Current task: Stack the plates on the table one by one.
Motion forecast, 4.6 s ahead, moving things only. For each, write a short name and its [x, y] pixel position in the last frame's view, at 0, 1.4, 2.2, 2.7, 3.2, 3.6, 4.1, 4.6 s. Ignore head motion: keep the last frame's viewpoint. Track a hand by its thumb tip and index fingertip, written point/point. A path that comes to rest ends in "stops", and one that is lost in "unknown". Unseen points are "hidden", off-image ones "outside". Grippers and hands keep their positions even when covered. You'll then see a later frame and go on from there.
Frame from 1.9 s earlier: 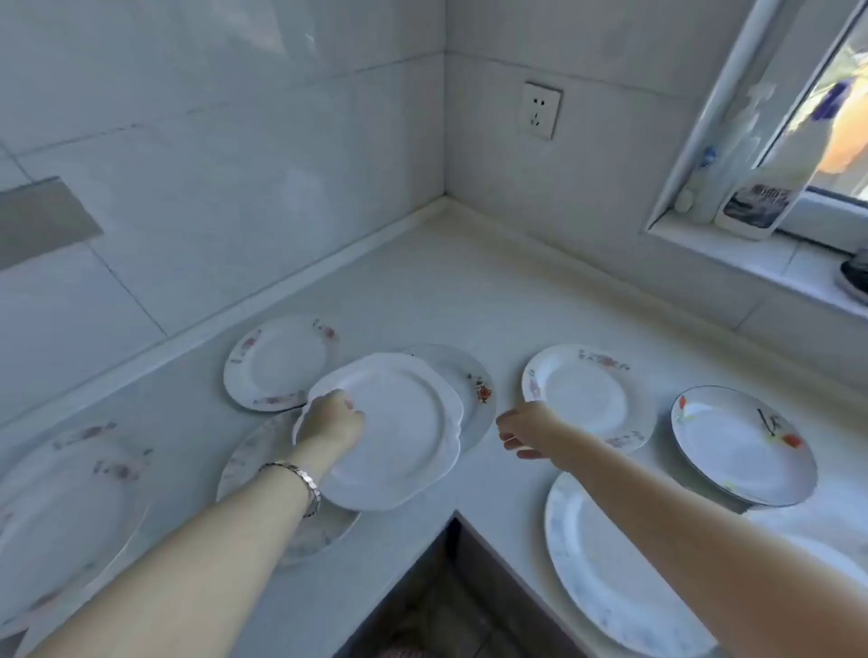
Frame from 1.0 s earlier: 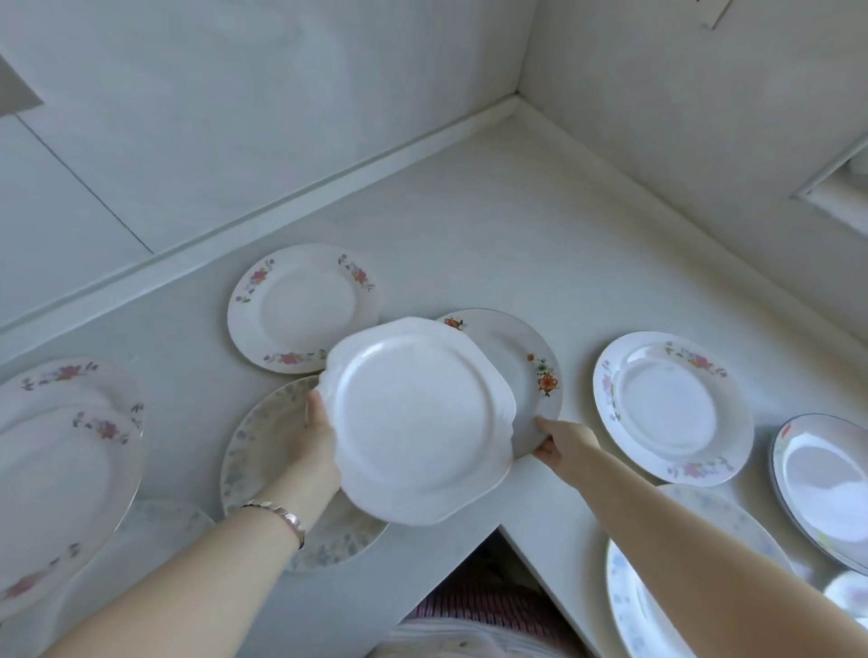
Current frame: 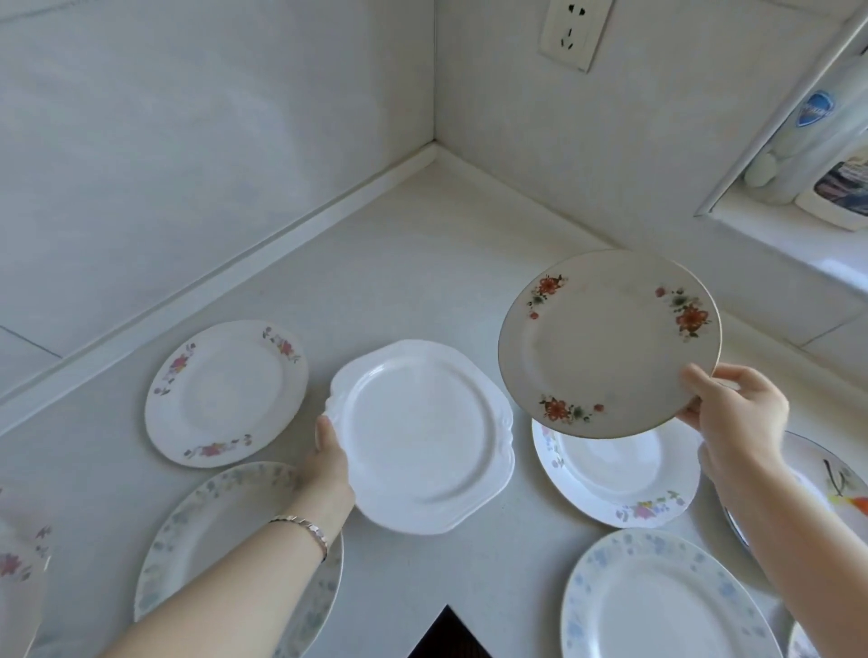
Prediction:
orange-flowered plate: [609, 343] [434, 422] [431, 421] [429, 419] [427, 421] [427, 423] [432, 425] hidden
pink-flowered plate: [616, 454] [616, 454] [616, 454] [623, 430] [487, 397] [450, 415] [433, 418] [431, 419]
left hand: [320, 414]/[339, 434] [366, 416]/[344, 417] [365, 420]/[343, 426] [368, 445]/[364, 447] [368, 447]/[363, 445] [355, 450]/[353, 444] [348, 449]/[354, 442] [347, 444]/[363, 441]
right hand: [687, 363]/[702, 369] [496, 433]/[502, 434] [534, 445]/[525, 463] [593, 469]/[589, 465] [531, 454]/[531, 434] [489, 464]/[491, 446] [485, 459]/[497, 469] [497, 410]/[502, 404]

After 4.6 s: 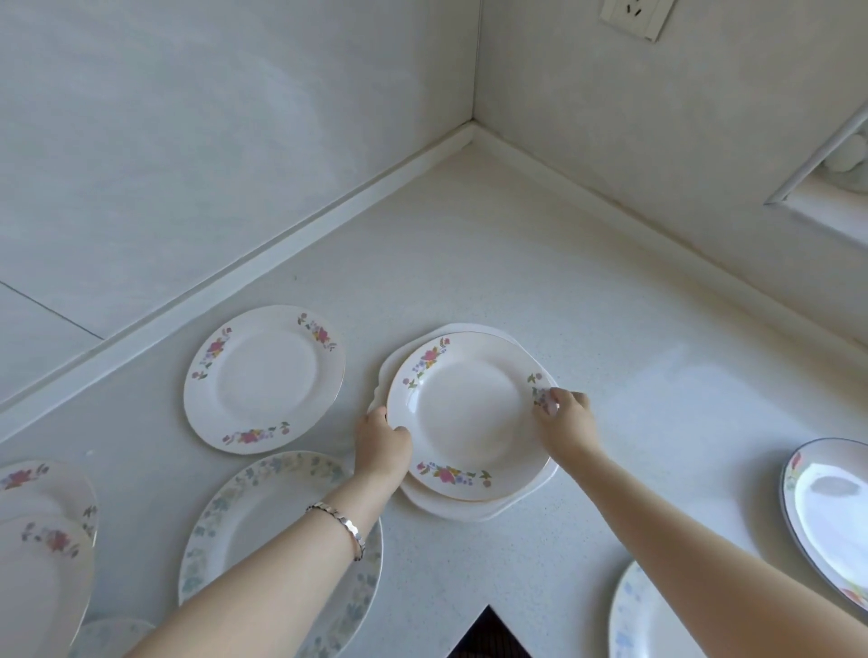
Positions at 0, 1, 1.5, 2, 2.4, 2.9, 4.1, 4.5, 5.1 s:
blue-patterned plate: [671, 621] [671, 621] [696, 648] [526, 421] [462, 415] [470, 415] [471, 414] [471, 414] hidden
green-and-blue patterned plate: [281, 556] [281, 556] [281, 556] [281, 556] [281, 556] [281, 556] [281, 570] [268, 564] [467, 434]
left hand: [386, 438]/[402, 434] [405, 437]/[381, 418] [428, 468]/[382, 434] [436, 407]/[447, 428] [386, 413]/[373, 421] [390, 403]/[379, 410] [147, 613]/[164, 586] [160, 578]/[174, 589] [379, 440]/[379, 452]
right hand: [542, 408]/[545, 401] [675, 572]/[662, 502] [702, 559]/[720, 550] [610, 408]/[623, 411] [524, 406]/[539, 408] [535, 405]/[547, 405] [364, 530]/[359, 544] [351, 503]/[349, 511] [541, 408]/[542, 391]

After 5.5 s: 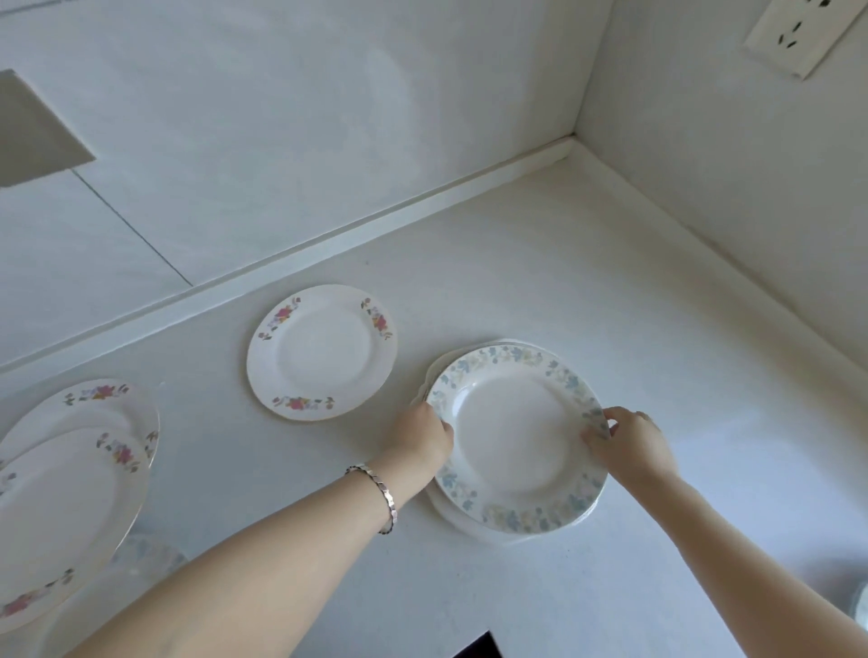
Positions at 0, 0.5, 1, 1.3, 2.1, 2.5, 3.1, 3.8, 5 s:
pink-flowered plate: [321, 351] [321, 351] [321, 351] [321, 351] [370, 396] [523, 437] [516, 429] [512, 432] [510, 412]
left hand: [433, 418]/[431, 436] [440, 393]/[425, 379] [434, 398]/[412, 379] [284, 434]/[290, 444] [262, 419]/[272, 419] [434, 444]/[434, 452] [439, 432]/[428, 428] [436, 409]/[429, 397] [25, 565]/[35, 574]
right hand: [590, 432]/[593, 418] [579, 407]/[597, 390] [562, 404]/[586, 375] [349, 382]/[356, 384] [432, 405]/[429, 398] [609, 450]/[596, 447] [582, 424]/[602, 407] [589, 419]/[603, 396] [189, 530]/[182, 528]

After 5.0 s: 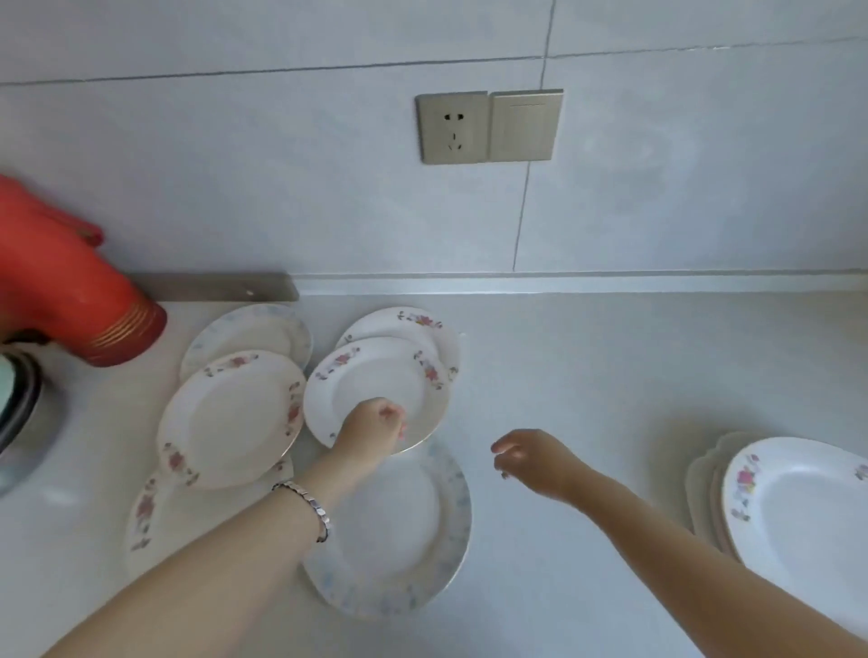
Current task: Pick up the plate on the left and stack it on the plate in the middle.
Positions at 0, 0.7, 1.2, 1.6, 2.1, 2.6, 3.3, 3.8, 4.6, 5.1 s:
pink-flowered plate: [376, 393] [386, 388] [383, 400] [382, 409] [530, 429] outside outside [824, 556] [861, 553] [861, 553]
pink-flowered plate: [231, 418] [231, 418] [233, 433] [212, 423] [345, 394] [619, 463] [660, 458] [669, 452] [791, 500] [863, 564]
left hand: [391, 417]/[407, 428] [262, 385]/[275, 388] [270, 362]/[245, 367] [249, 352]/[211, 346] [282, 319]/[288, 353] [523, 399]/[535, 450] [567, 393]/[576, 449] [570, 386]/[582, 439] [673, 406]/[676, 451] [767, 457]/[727, 473]
right hand: [499, 458]/[489, 453] [414, 406]/[429, 408] [429, 418]/[428, 415] [429, 428]/[430, 425] [588, 464]/[593, 458] outside outside outside outside outside

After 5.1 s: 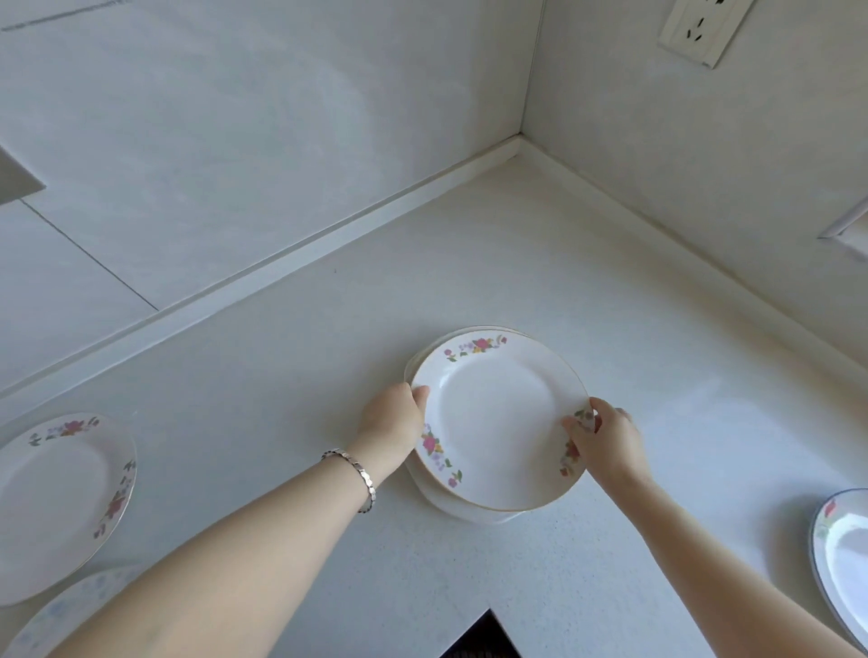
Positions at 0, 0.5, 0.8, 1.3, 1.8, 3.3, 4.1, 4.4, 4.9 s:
pink-flowered plate: [500, 419] [497, 413] [493, 412] [495, 413] [491, 399] stops
blue-patterned plate: [75, 617] [75, 617] [75, 617] [75, 617] [75, 617] [24, 636] [444, 477] [536, 446] [531, 428]
pink-flowered plate: outside outside outside outside outside outside [170, 563] [304, 488] [332, 455]
left hand: [420, 375]/[410, 401] [408, 379]/[397, 381] [400, 383]/[411, 373] [421, 401]/[410, 372] [232, 545]/[233, 563] outside [39, 560]/[68, 569] [205, 479]/[214, 501] [242, 439]/[246, 463]
right hand: [568, 420]/[575, 410] [555, 399]/[573, 376] [551, 364]/[548, 348] [554, 377]/[550, 358] [343, 459]/[330, 456] [42, 583]/[37, 586] [514, 477]/[528, 491] [603, 453]/[622, 468] [595, 431]/[605, 444]

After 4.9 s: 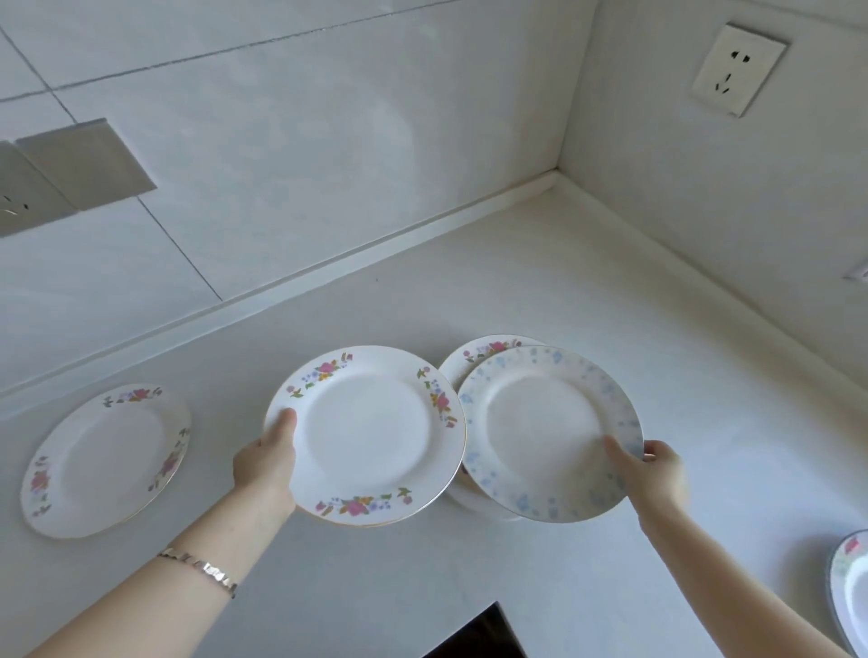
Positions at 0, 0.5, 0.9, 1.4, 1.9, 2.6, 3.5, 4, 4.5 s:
blue-patterned plate: [548, 433] [516, 414] [517, 407] [517, 407] hidden hidden hidden hidden hidden
pink-flowered plate: [365, 434] [358, 421] [440, 412] [526, 412] [520, 405] [513, 403] hidden hidden [314, 453]
pink-flowered plate: [106, 460] [106, 460] [106, 460] [106, 460] [106, 460] [106, 460] [106, 460] [103, 451] [231, 463]
blue-patterned plate: outside outside outside outside outside outside outside outside [4, 493]
left hand: [291, 408]/[289, 433] [286, 397]/[284, 424] [366, 384]/[369, 405] [453, 380]/[430, 385] [447, 379]/[422, 383] [435, 374]/[430, 376] outside outside outside
right hand: [609, 439]/[619, 454] [564, 414]/[596, 411] [528, 401]/[530, 393] [589, 427]/[597, 404] [578, 417]/[592, 395] [575, 394]/[583, 405] [82, 504]/[119, 505] [92, 491]/[112, 476] [253, 503]/[254, 493]

